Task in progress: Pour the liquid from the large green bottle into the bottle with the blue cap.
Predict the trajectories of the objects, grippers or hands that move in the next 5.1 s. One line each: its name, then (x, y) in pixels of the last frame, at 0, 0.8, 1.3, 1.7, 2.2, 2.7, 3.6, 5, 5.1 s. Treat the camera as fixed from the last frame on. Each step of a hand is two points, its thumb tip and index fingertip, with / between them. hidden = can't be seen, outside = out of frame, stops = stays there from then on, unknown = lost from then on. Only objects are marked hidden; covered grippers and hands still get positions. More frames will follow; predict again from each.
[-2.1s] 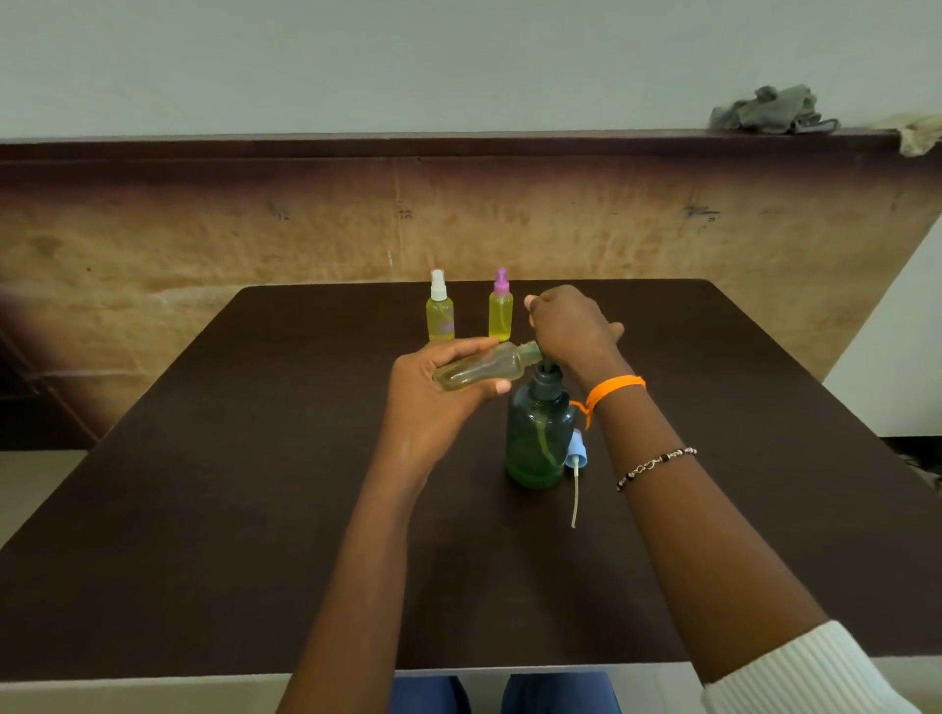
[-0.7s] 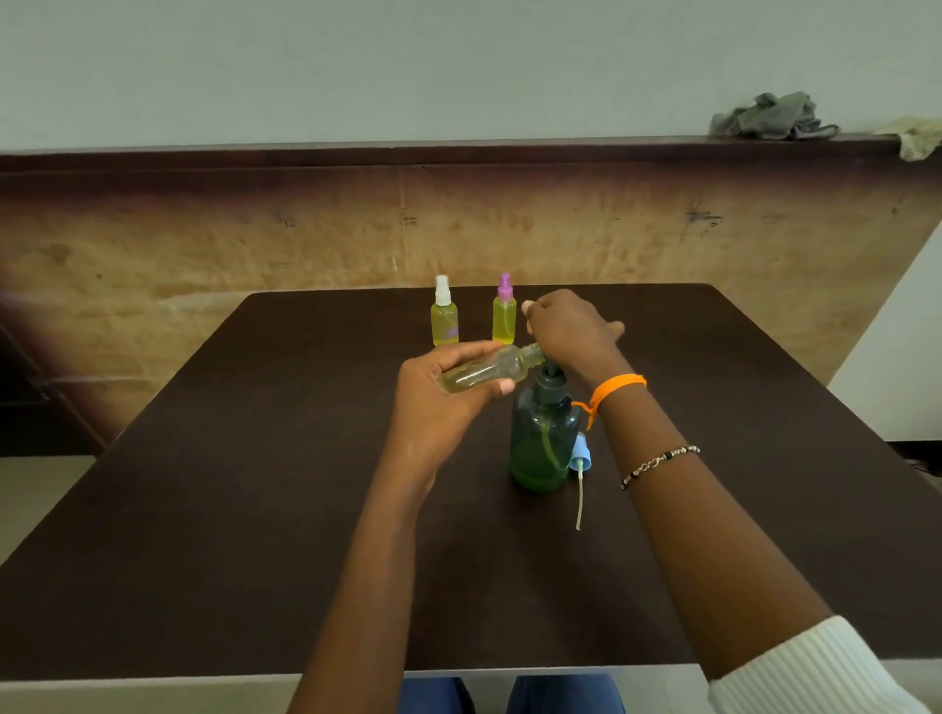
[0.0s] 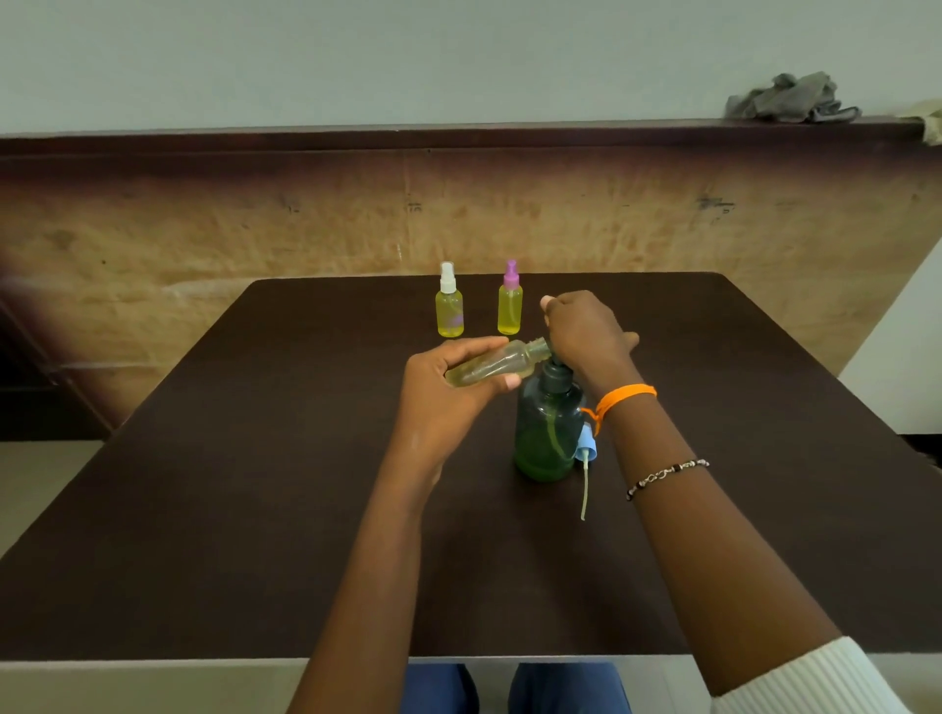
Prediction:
right hand: (554, 297)/(542, 314) (557, 290)/(546, 316) (558, 292)/(546, 315) (547, 287)/(543, 317) (548, 290)/(543, 319) (548, 285)/(545, 311) (547, 283)/(542, 311) (534, 305)/(527, 328) (541, 300)/(532, 327)

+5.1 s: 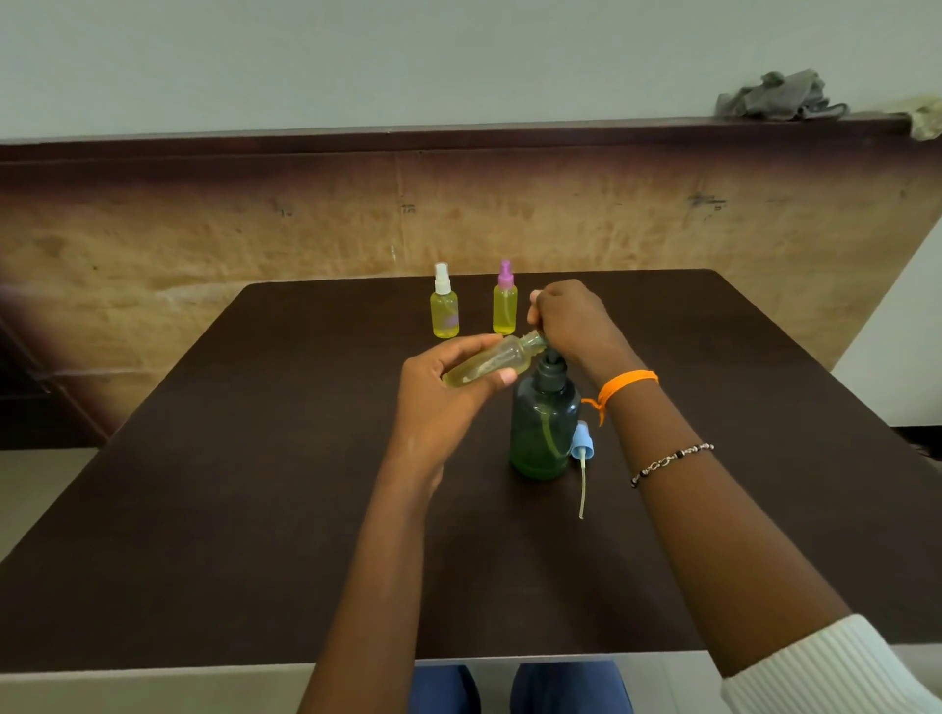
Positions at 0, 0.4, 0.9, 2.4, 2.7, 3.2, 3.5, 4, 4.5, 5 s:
right hand: (535, 299)/(527, 326) (531, 291)/(527, 319) (536, 287)/(541, 304) (543, 296)/(544, 315) (541, 290)/(546, 310) (541, 282)/(530, 319) (563, 292)/(530, 348) (555, 327)/(536, 379) stops

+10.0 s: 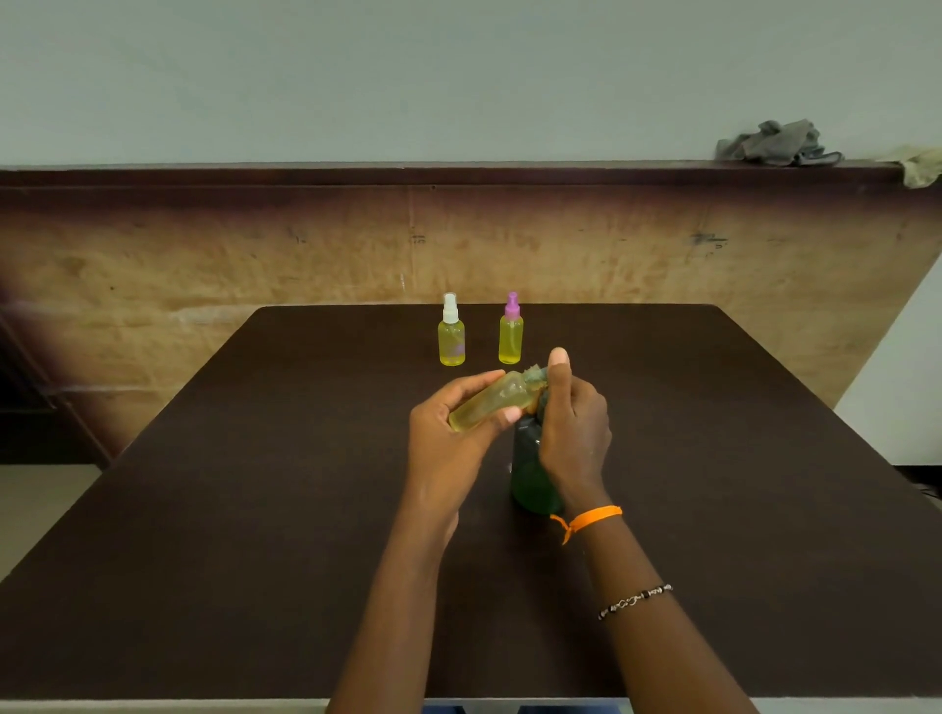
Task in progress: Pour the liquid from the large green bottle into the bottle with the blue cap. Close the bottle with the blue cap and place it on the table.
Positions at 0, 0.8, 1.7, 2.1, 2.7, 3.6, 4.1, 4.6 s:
small clear plastic bottle: (492, 399) (501, 415) (490, 435) (491, 444) (500, 452) (504, 447) (511, 446) (503, 439)
blue spray cap with tube: hidden hidden (585, 472) (587, 460) (601, 332) (519, 379) (527, 389) (514, 375)
left hand: (518, 408)/(507, 368) (514, 414)/(512, 379) (496, 436)/(496, 396) (498, 444)/(497, 406) (513, 456)/(512, 417) (514, 448)/(512, 406) (517, 445)/(522, 399) (507, 434)/(511, 390)
right hand: (558, 349)/(539, 408) (556, 347)/(535, 404) (599, 445)/(599, 439) (585, 462)/(590, 464) (580, 351)/(598, 322) (506, 397)/(510, 369) (514, 417)/(516, 386) (501, 403)/(508, 365)

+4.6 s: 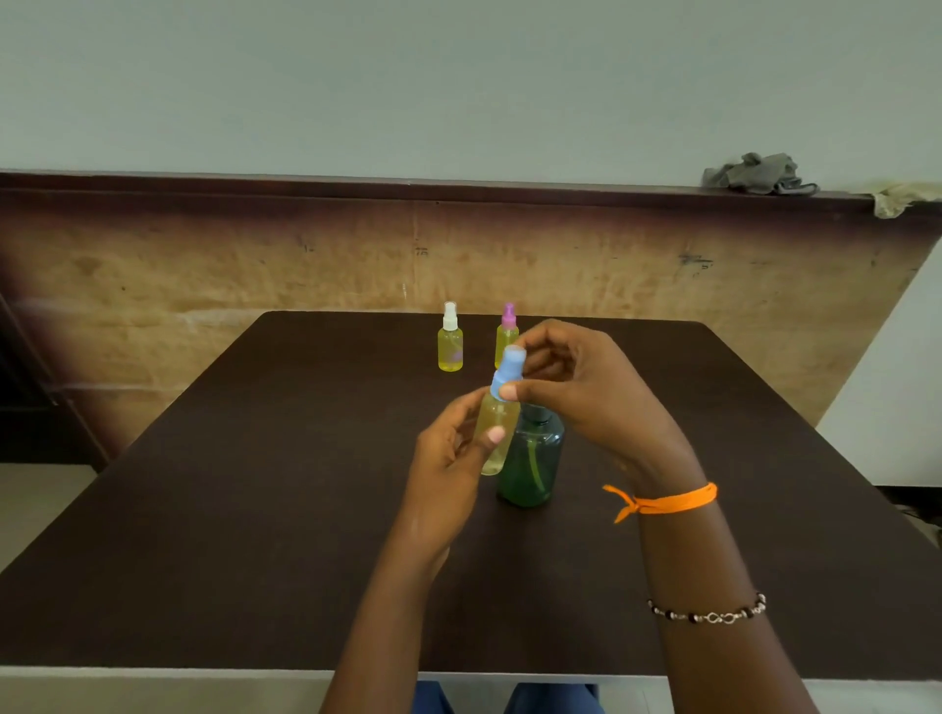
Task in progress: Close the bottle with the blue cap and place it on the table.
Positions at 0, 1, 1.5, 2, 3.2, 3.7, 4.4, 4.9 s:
small clear plastic bottle: (496, 431) (503, 436) (503, 433) (503, 435) (489, 448) (405, 378) (392, 349) (393, 343)
blue spray cap with tube: (508, 371) (516, 366) (515, 369) (514, 366) (497, 389) (404, 333) (387, 317) (389, 311)
left hand: (500, 427)/(504, 387) (507, 428)/(510, 388) (507, 423)/(513, 384) (507, 416)/(524, 385) (508, 443)/(512, 401) (418, 375)/(414, 346) (369, 368)/(376, 348) (369, 372)/(381, 353)
right hand: (496, 396)/(503, 361) (493, 382)/(503, 339) (510, 382)/(503, 336) (521, 379)/(498, 340) (485, 405)/(474, 380) (406, 403)/(407, 371) (388, 366)/(401, 350) (395, 368)/(417, 343)

